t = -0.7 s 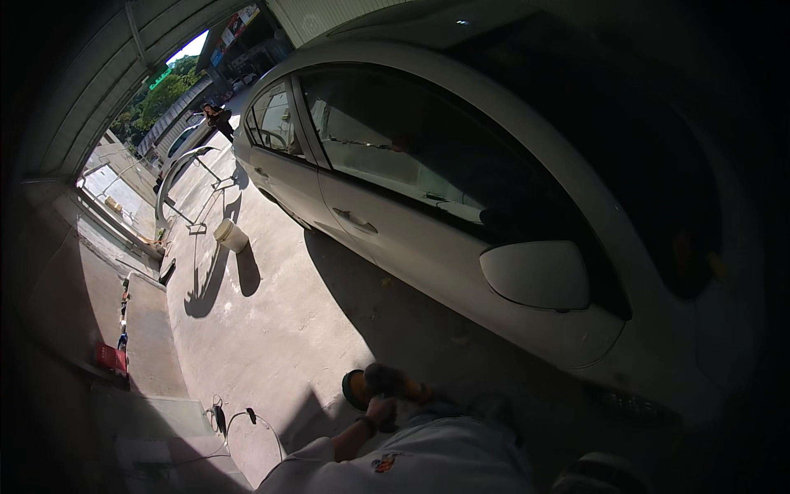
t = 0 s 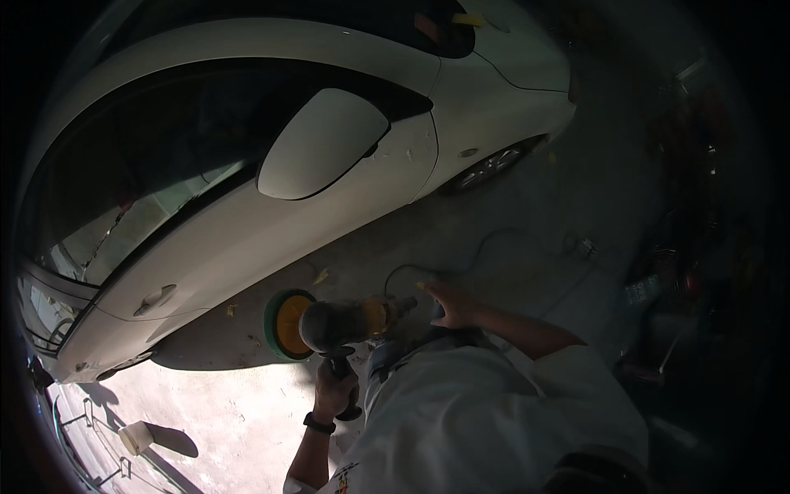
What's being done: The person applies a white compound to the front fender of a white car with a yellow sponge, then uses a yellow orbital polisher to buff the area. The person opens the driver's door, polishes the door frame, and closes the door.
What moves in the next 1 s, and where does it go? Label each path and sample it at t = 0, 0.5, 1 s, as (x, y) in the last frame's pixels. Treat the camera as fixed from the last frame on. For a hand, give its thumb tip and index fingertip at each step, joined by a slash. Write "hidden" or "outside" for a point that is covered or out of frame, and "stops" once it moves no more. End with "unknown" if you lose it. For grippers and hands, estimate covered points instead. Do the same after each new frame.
yellow orbital polisher with green pad: (349, 321) (409, 281) (415, 289)
left hand: (354, 377)/(348, 372) (398, 309)/(399, 306) (405, 386)/(407, 388)
right hand: (430, 310)/(426, 289) (468, 301)/(462, 289) (460, 311)/(462, 310)

